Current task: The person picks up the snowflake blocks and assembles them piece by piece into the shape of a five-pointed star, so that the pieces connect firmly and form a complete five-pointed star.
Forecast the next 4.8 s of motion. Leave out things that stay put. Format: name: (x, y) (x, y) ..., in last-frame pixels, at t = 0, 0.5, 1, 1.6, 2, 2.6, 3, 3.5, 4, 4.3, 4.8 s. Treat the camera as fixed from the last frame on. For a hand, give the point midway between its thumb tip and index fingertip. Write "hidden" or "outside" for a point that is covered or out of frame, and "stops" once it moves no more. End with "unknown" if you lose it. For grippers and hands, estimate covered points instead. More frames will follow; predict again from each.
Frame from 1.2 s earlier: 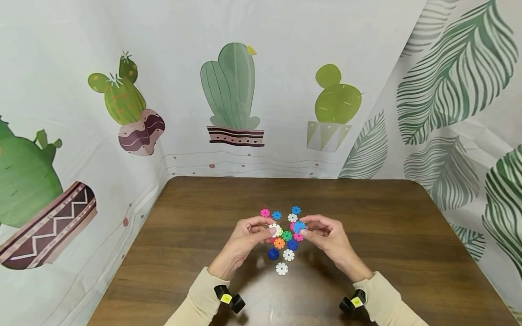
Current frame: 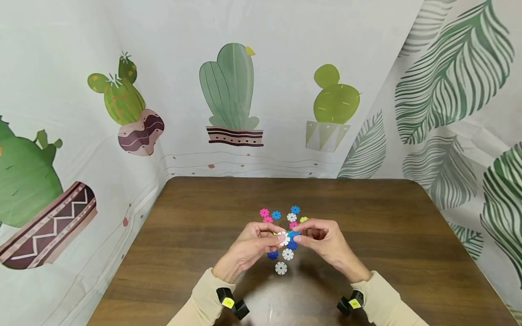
white snowflake block: (283, 239) (282, 240) (274, 227) (270, 225) (270, 225) (270, 225) (270, 226) (272, 228) stops
light blue snowflake block: (293, 236) (291, 236) (282, 221) (278, 218) (278, 218) (278, 218) (278, 219) (279, 219) (279, 218) (279, 218) (282, 222)
pink snowflake block: (297, 236) (297, 236) (297, 236) (297, 236) (297, 234) (301, 234) (299, 231) (292, 224) (285, 227) stops
left hand: (287, 237) (286, 238) (274, 225) (270, 223) (270, 223) (271, 224) (270, 224) (271, 226) (271, 226) stops
right hand: (296, 236) (294, 239) (295, 224) (297, 233) (296, 234) (298, 237) (296, 236) (292, 230) (286, 231) stops

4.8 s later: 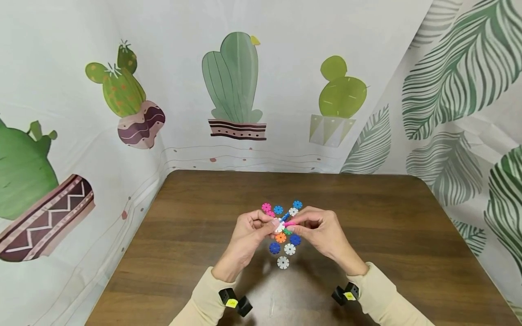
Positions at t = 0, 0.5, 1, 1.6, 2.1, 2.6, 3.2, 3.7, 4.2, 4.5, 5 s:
white snowflake block: (278, 226) (279, 227) (277, 235) (292, 277) stops
light blue snowflake block: (285, 217) (285, 218) (279, 225) (296, 269) stops
pink snowflake block: (290, 223) (289, 223) (285, 229) (300, 278) stops
white snowflake block: (283, 262) (283, 262) (283, 262) (283, 262) (283, 262) (283, 262) (284, 257) (284, 258) (285, 257) (283, 252) (281, 234)
dark blue snowflake block: (295, 239) (295, 239) (295, 239) (295, 239) (295, 239) (295, 238) (296, 238) (296, 238) (296, 237) (296, 234) (296, 224)
left hand: (278, 224) (278, 226) (277, 235) (293, 277) (293, 279) (286, 265) (285, 263) (286, 261) (285, 260) (284, 255) (280, 237)
right hand: (290, 228) (289, 228) (292, 226) (296, 238) (296, 239) (297, 239) (296, 239) (296, 239) (296, 238) (297, 236) (296, 227)

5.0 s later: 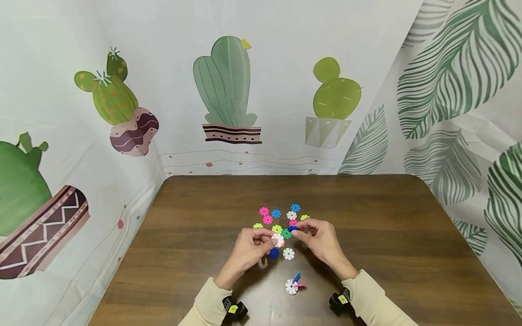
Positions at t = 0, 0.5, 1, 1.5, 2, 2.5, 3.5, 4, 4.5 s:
dark blue snowflake block: (293, 229) (289, 229) (288, 232) (288, 238) (289, 242) (290, 242) (284, 233) (278, 227) (279, 228)
left hand: (278, 243) (280, 235) (279, 235) (280, 241) (281, 243) (283, 242) (276, 235) (274, 229) (274, 230)
right hand: (294, 232) (291, 231) (288, 236) (289, 241) (289, 245) (290, 245) (285, 237) (287, 250) (287, 254)

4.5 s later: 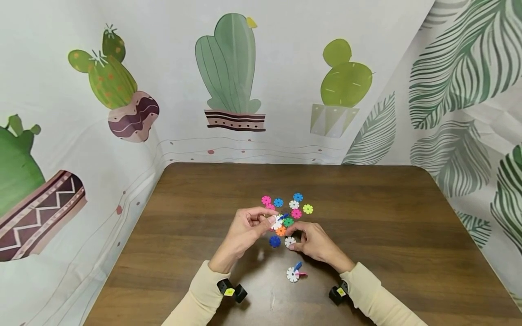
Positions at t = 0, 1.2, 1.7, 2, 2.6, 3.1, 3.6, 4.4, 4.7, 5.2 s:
white snowflake block: (276, 222) (276, 221) (276, 221) (277, 221) (277, 222) (279, 225) (277, 222) (280, 237) (281, 245) (289, 256)
dark blue snowflake block: (282, 217) (283, 216) (283, 215) (284, 216) (284, 217) (285, 217) (283, 215) (284, 230) (286, 239) (294, 249)
white snowflake block: (290, 242) (291, 241) (290, 230) (289, 226) (288, 224) (289, 224) (287, 221) (289, 236) (290, 244) (298, 256)
left hand: (277, 220) (277, 219) (277, 218) (277, 218) (279, 220) (280, 222) (278, 220) (281, 235) (282, 244) (290, 254)
right hand: (288, 243) (287, 240) (290, 233) (291, 230) (290, 227) (290, 228) (287, 225) stops

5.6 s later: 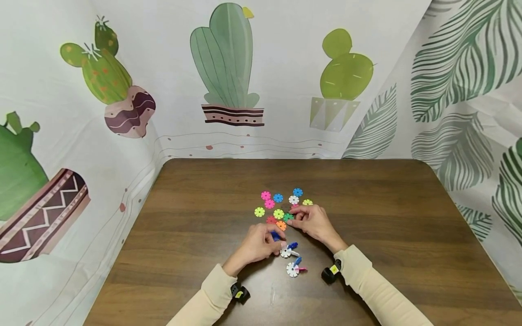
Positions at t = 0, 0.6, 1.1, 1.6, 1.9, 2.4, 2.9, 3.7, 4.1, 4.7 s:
dark blue snowflake block: (276, 236) (275, 236) (277, 235) (277, 228) (277, 226) (276, 223) stops
left hand: (286, 244) (276, 239) (279, 238) (278, 229) (278, 226) (277, 221) (274, 218) stops

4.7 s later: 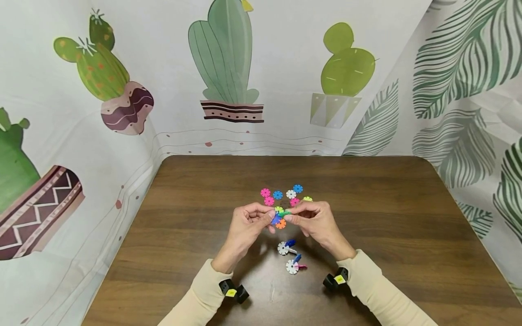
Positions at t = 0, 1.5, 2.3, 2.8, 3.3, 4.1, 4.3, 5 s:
dark blue snowflake block: (276, 218) (261, 207) (262, 208) (263, 207) (263, 208) (267, 210) (269, 210) (272, 214)
green snowflake block: (284, 214) (269, 201) (269, 201) (270, 201) (271, 202) (276, 205) stops
orange snowflake block: (281, 224) (280, 223) (286, 223) (285, 217) (281, 212) stops
left hand: (276, 214) (260, 201) (261, 202) (262, 202) (262, 203) (267, 206) (268, 206) (271, 210)

